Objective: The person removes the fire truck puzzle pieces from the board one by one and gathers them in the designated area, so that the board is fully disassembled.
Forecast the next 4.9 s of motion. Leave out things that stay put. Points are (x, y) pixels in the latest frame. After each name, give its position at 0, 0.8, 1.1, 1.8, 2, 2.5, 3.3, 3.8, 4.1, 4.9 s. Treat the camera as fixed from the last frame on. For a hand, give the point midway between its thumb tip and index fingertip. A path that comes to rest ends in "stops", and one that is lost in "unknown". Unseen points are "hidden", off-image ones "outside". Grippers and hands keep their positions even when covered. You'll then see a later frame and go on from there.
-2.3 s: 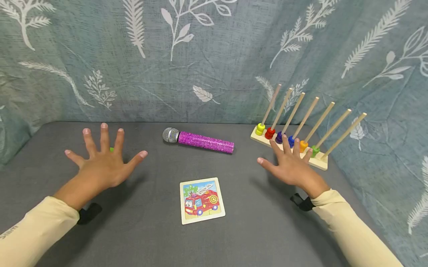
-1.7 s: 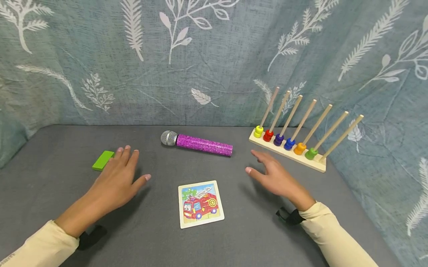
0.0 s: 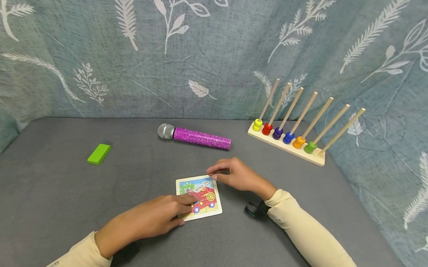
puzzle corner piece with green tree: (185, 186) (185, 186) (185, 186) (186, 186) (186, 186) (185, 186) (188, 185) (198, 175) (207, 172) (224, 171)
right hand: (201, 174) (188, 177) (186, 178) (179, 180) (178, 180) (179, 180) (181, 178) (191, 168) (199, 165) (216, 164)

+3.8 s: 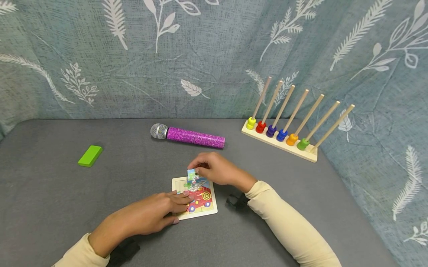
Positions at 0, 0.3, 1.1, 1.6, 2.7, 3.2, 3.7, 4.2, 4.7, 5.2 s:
puzzle corner piece with green tree: (193, 175) (201, 172) (218, 170) (223, 166) stops
right hand: (185, 168) (193, 165) (211, 163) (216, 160) (213, 158) (202, 164) (189, 174) (183, 177) (180, 181) (180, 181)

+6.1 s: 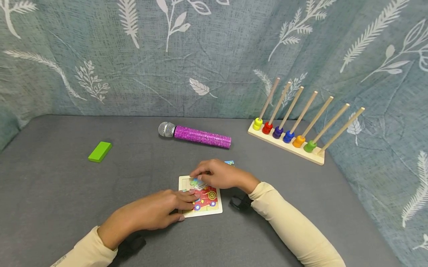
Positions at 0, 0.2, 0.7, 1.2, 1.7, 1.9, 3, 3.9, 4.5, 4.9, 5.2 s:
puzzle edge piece with sky and ladder: (197, 182) (197, 182) (197, 182) (196, 182) (196, 183) (196, 182) (199, 182) (216, 176) (234, 171) (239, 168) (241, 165)
right hand: (187, 175) (189, 174) (190, 177) (189, 177) (187, 181) (188, 180) (191, 179) (206, 170) (224, 165) (228, 162) (230, 159)

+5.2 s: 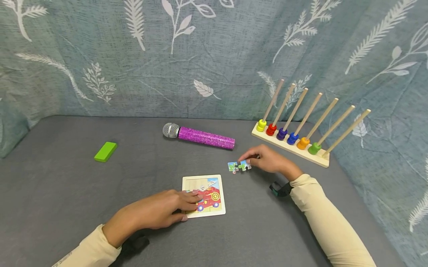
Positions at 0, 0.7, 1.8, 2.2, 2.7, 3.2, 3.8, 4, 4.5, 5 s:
right hand: (234, 160) (235, 160) (237, 159) (233, 158) (225, 164) (216, 171) (206, 179) (206, 180) (205, 181) (199, 183)

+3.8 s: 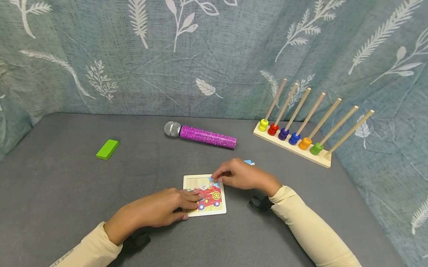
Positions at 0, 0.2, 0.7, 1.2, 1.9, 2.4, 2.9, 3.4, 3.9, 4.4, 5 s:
puzzle corner piece with sky and red tab: (214, 182) (214, 182) (214, 182) (210, 184) (208, 183) (213, 181) (215, 181) (217, 176) (228, 169) (237, 165) (250, 162)
right hand: (208, 178) (207, 179) (206, 180) (200, 181) (199, 179) (201, 174) (204, 177) (206, 169) (215, 162) (226, 158) (239, 155)

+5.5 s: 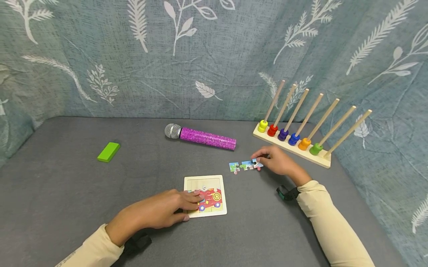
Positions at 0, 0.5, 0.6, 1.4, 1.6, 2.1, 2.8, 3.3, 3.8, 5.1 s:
right hand: (245, 158) (246, 159) (246, 159) (243, 155) (236, 155) (219, 166) (199, 182) (190, 189) (189, 187) (186, 188)

